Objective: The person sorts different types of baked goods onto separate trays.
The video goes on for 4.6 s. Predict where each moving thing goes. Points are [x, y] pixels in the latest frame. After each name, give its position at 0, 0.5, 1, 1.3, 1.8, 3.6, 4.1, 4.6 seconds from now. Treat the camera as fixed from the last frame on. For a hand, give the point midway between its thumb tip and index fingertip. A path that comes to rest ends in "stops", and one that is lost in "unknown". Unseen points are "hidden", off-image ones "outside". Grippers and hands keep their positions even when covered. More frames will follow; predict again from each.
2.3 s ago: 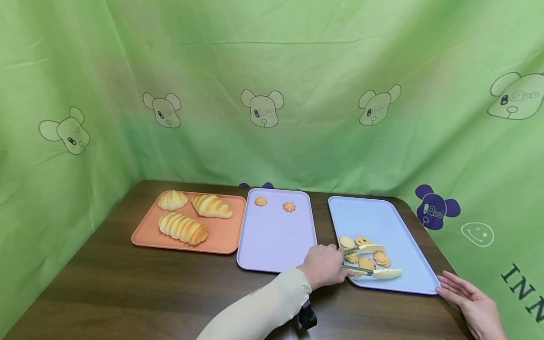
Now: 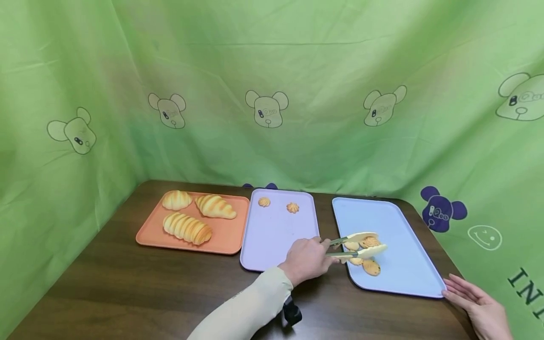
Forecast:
metal tongs with cream tips: [347, 247] [334, 241] [317, 237] [311, 235] [298, 229] [256, 222] stops
golden swirl cookie: [371, 242] [356, 235] [338, 229] [334, 227] [318, 222] [272, 215] stops
left hand: [346, 253] [332, 248] [317, 243] [313, 241] [299, 235] [258, 231] stops

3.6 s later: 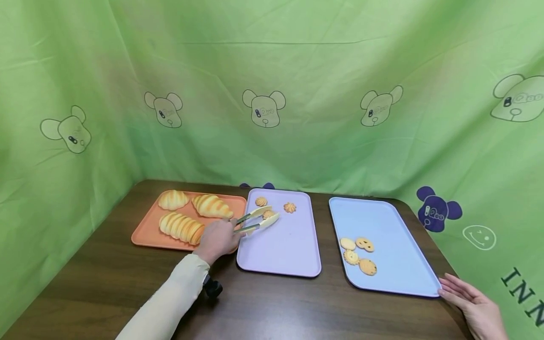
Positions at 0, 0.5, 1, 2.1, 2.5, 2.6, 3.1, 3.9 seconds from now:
metal tongs with cream tips: [252, 222] [251, 223] [250, 222] [283, 227] [300, 231] [302, 232] [320, 238] [341, 243]
left hand: [255, 231] [252, 233] [252, 231] [284, 233] [299, 238] [302, 239] [318, 245] [340, 250]

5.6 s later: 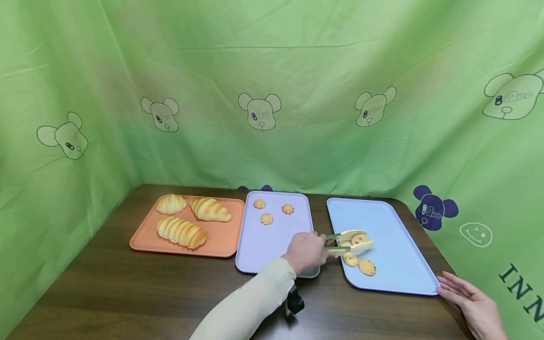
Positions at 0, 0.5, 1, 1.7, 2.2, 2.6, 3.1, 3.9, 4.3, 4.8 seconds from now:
metal tongs with cream tips: [342, 243] [340, 244] [335, 244] [333, 246] [334, 245] [329, 242] [318, 237] [295, 235] [283, 234] [270, 229]
pretzel-shaped cookie: [360, 239] [356, 240] [354, 243] [354, 244] [357, 241] [352, 237] [342, 232] [317, 227] [304, 226] [290, 222]
left hand: [340, 250] [339, 251] [334, 252] [332, 252] [332, 251] [328, 248] [317, 243] [295, 239] [284, 239] [272, 236]

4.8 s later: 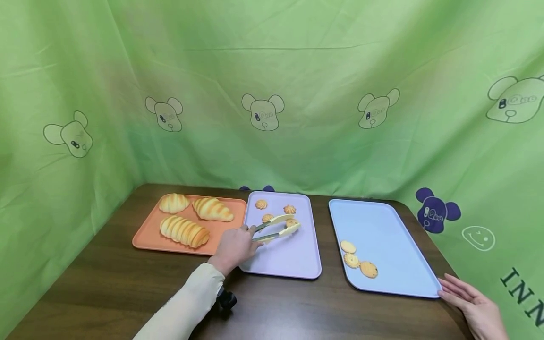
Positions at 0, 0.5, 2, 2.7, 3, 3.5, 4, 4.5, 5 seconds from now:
metal tongs with cream tips: [272, 230] [268, 230] [307, 245] [334, 259] [342, 259] stops
left hand: [273, 236] [269, 237] [305, 248] [331, 261] [338, 262] stops

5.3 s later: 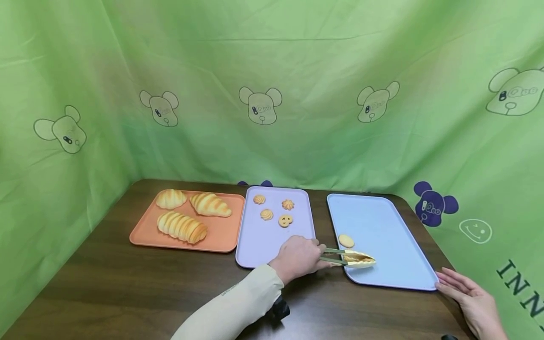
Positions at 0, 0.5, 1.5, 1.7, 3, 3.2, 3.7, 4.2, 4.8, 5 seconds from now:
metal tongs with cream tips: [342, 257] [340, 256] [314, 241] [305, 238] [271, 237] [271, 237] [269, 239] [271, 239] [292, 240] [299, 240]
chocolate chip cookie: [363, 259] [361, 258] [336, 239] [327, 236] [292, 234] stops
left hand: [338, 260] [336, 258] [310, 243] [302, 241] [273, 241] [272, 241] [271, 242] [274, 243] [294, 244] [301, 244]

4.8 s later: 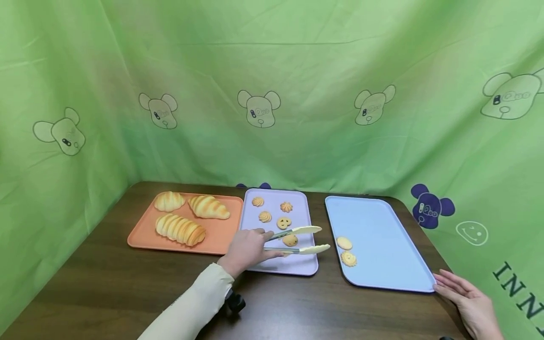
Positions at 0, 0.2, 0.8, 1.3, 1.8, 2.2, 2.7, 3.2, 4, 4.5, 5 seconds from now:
metal tongs with cream tips: [291, 242] [297, 241] [316, 240] [324, 237] [328, 238] [330, 240] [327, 238] [329, 237] [332, 238] [329, 239] [325, 236]
left hand: [292, 246] [300, 245] [316, 246] [325, 244] [331, 243] [329, 246] [327, 246] [327, 244] [330, 244] [327, 245] [325, 243]

